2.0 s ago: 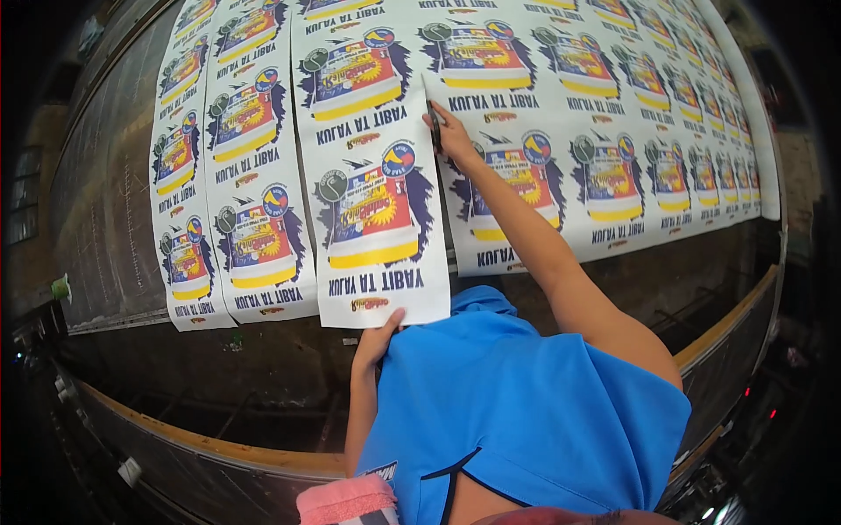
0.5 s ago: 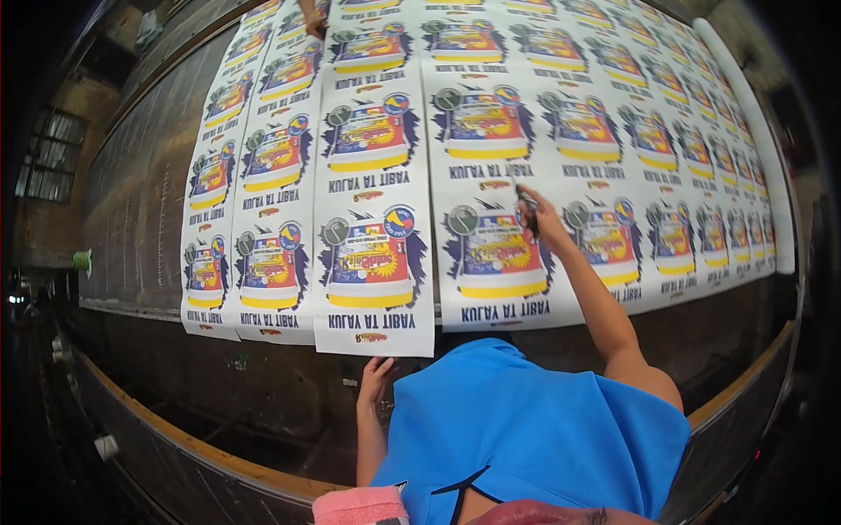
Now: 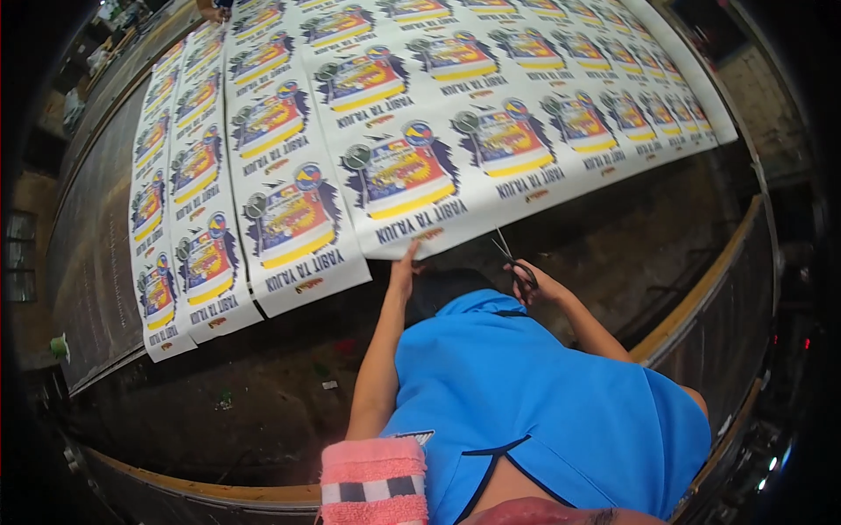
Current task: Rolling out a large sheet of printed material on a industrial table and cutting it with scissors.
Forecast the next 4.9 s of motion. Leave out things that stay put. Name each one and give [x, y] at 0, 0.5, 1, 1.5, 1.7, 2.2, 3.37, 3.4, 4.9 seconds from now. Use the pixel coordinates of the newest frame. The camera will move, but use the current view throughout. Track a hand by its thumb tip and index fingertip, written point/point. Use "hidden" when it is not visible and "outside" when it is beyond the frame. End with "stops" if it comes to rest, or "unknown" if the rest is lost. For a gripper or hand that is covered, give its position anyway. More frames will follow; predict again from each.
black-handled scissors: [515, 266] [512, 241] [469, 150] [420, 72] [402, 46] [379, 15] [597, 231] [597, 234] [556, 129]
printed strip: hidden [362, 105] [379, 145] [373, 121] [370, 104] [366, 96] [358, 95] stops
left hand: [413, 244]/[412, 240] [411, 239]/[408, 234] [409, 248]/[406, 246] [399, 273]/[395, 272] [397, 276]/[401, 280] [400, 287]/[408, 295] [513, 214]/[513, 210] [516, 212]/[516, 211] [517, 218]/[523, 232]
right hand: [513, 267]/[505, 268] [506, 247]/[503, 226] [459, 154]/[457, 143] [411, 75]/[411, 69] [395, 52]/[397, 48] [371, 19]/[378, 13] [597, 230]/[585, 232] [598, 230]/[585, 234] [547, 132]/[541, 123]

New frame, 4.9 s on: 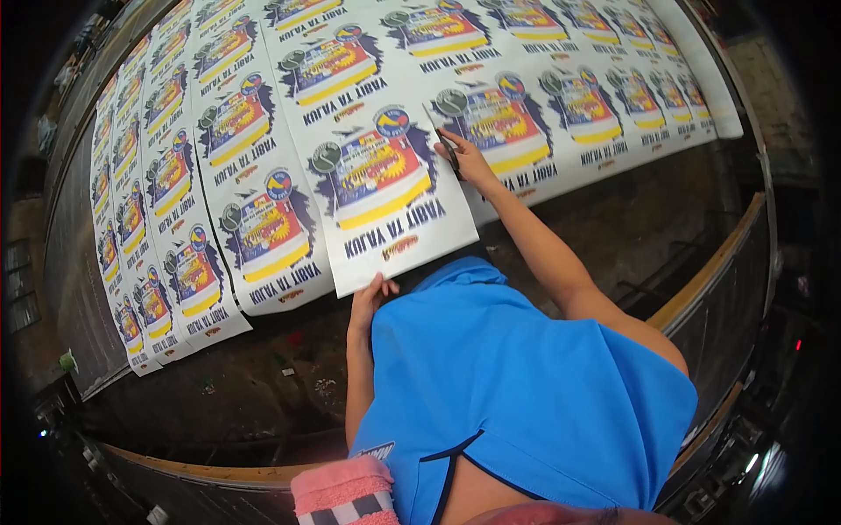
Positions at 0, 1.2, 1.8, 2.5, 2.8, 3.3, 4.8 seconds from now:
black-handled scissors: [447, 148] outside [467, 99] [492, 126] stops
printed strip: [355, 131] [339, 100] [327, 76] stops
left hand: [378, 275]/[385, 289] [370, 316]/[382, 330] [348, 316]/[358, 329] outside outside outside/[698, 518] outside
right hand: [436, 152]/[437, 135] outside [477, 109]/[468, 95] unknown

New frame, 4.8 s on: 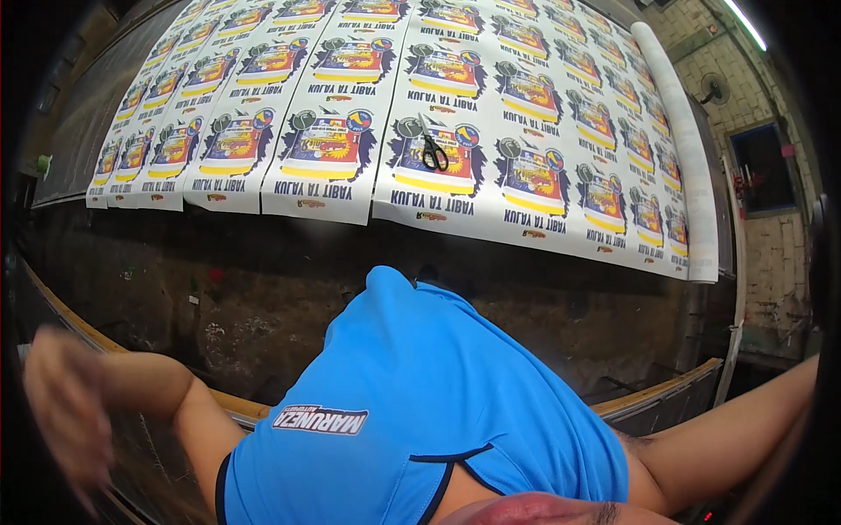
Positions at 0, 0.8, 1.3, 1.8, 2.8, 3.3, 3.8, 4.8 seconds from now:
black-handled scissors: [432, 150] [432, 150] [432, 150] [432, 150] [430, 145] [441, 153] [485, 172] [500, 255]
left hand: [110, 471]/[111, 469] [357, 324]/[359, 312] [352, 230]/[358, 235] [356, 302]/[351, 307] [185, 210]/[152, 157] [440, 242]/[475, 168] [560, 193]/[587, 142] [429, 221]/[429, 228]
right hand: [684, 200]/[674, 192] [467, 306]/[459, 299] [440, 306]/[430, 301] [569, 344]/[577, 330] [430, 161]/[436, 150] [434, 167]/[448, 141] [481, 186]/[484, 170] [499, 262]/[486, 258]

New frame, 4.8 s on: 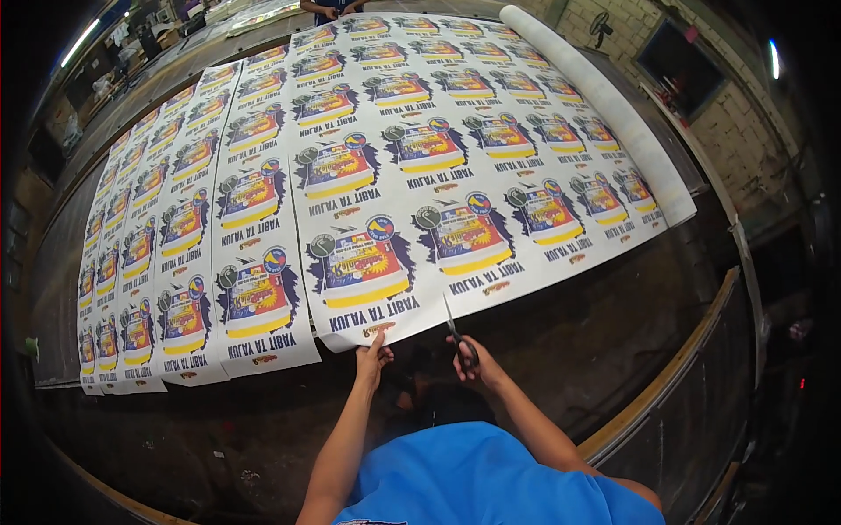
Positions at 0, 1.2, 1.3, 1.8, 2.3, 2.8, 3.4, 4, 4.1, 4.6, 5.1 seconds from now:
black-handled scissors: [459, 340] [389, 162] [383, 147] [368, 105] [433, 155] [557, 268] [576, 286] [540, 234] [527, 220] [488, 161] [452, 111]
printed strip: [338, 177] [337, 167] [335, 162] [328, 155] [335, 169] stops
left hand: [380, 333]/[385, 337] [371, 358]/[371, 354] [372, 362]/[372, 359] [376, 374]/[377, 375] [378, 375]/[378, 375] [451, 324]/[446, 322] [474, 298]/[472, 299] [475, 301]/[473, 302] [473, 302]/[473, 304] [467, 319]/[462, 318] [463, 330]/[450, 330]
right hand: [462, 344]/[450, 342] [386, 168]/[386, 162] [381, 154]/[381, 149] [364, 105]/[363, 102] [430, 166]/[428, 159] [552, 278]/[538, 279] [560, 298]/[548, 292] [522, 242]/[517, 230] [510, 226]/[505, 216] [472, 164]/[469, 158] [443, 111]/[439, 111]

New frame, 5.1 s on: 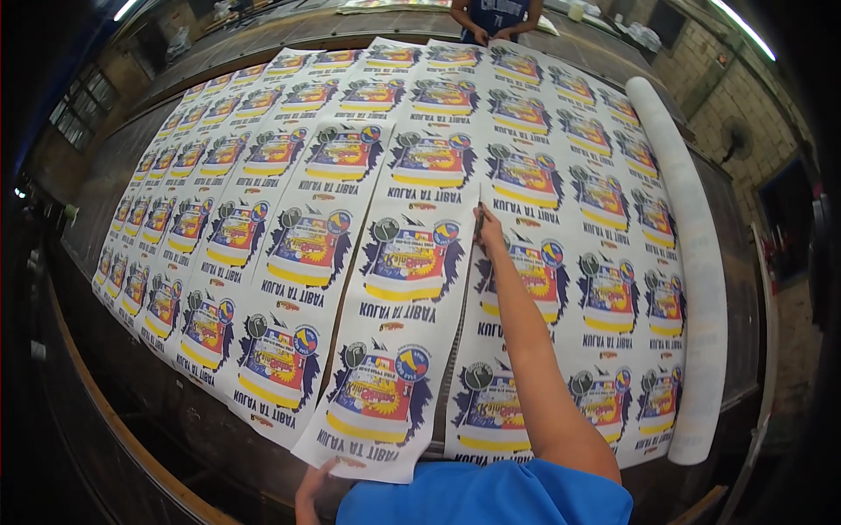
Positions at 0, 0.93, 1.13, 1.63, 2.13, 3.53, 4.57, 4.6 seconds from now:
black-handled scissors: [480, 218] [531, 287] [556, 322] [551, 451] [530, 498] [560, 381] [557, 214] [557, 209]
printed strip: hidden hidden hidden hidden [512, 265] [514, 291] [518, 266] [518, 264]
left hand: [334, 461]/[332, 449] [342, 466]/[346, 466] [343, 463]/[348, 463] [430, 458]/[431, 447] [451, 450]/[448, 449] [444, 469]/[441, 472] [420, 482]/[419, 484] [420, 482]/[418, 484]
right hand: [476, 209]/[478, 203] [529, 285]/[532, 272] [551, 320]/[556, 306] [547, 453]/[551, 432] [533, 503]/[521, 494] [551, 382]/[559, 368] [551, 210]/[556, 205] [552, 207]/[556, 202]

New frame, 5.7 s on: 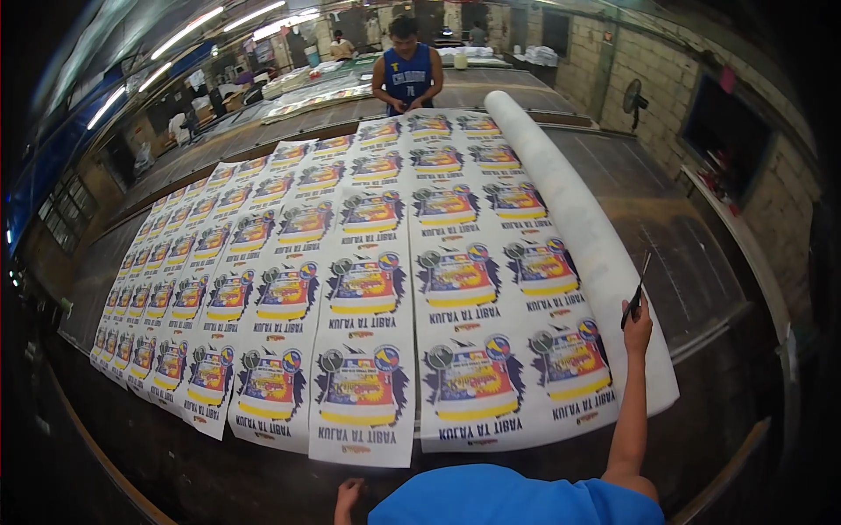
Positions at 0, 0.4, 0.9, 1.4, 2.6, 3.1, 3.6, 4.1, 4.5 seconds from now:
black-handled scissors: [636, 298] [603, 418] [539, 458] [534, 408] [485, 212] [513, 244] [562, 329] [565, 350] [565, 350]
large roll of printed material: [532, 262] [532, 262] [532, 262] [532, 262] [532, 262] [532, 262] [532, 262] [565, 240] [568, 230]
left hand: [363, 480]/[364, 482] [442, 451]/[443, 444] [450, 448]/[450, 449] [450, 454]/[448, 453] [439, 487]/[440, 487] [446, 486]/[450, 490] [420, 493]/[423, 497] outside outside
right hand: [626, 304]/[639, 291] [602, 417]/[606, 404] [535, 467]/[531, 463] [527, 409]/[530, 393] [477, 206]/[480, 200] [508, 241]/[512, 229] [566, 342]/[567, 322] [602, 334]/[605, 317] [626, 316]/[650, 298]

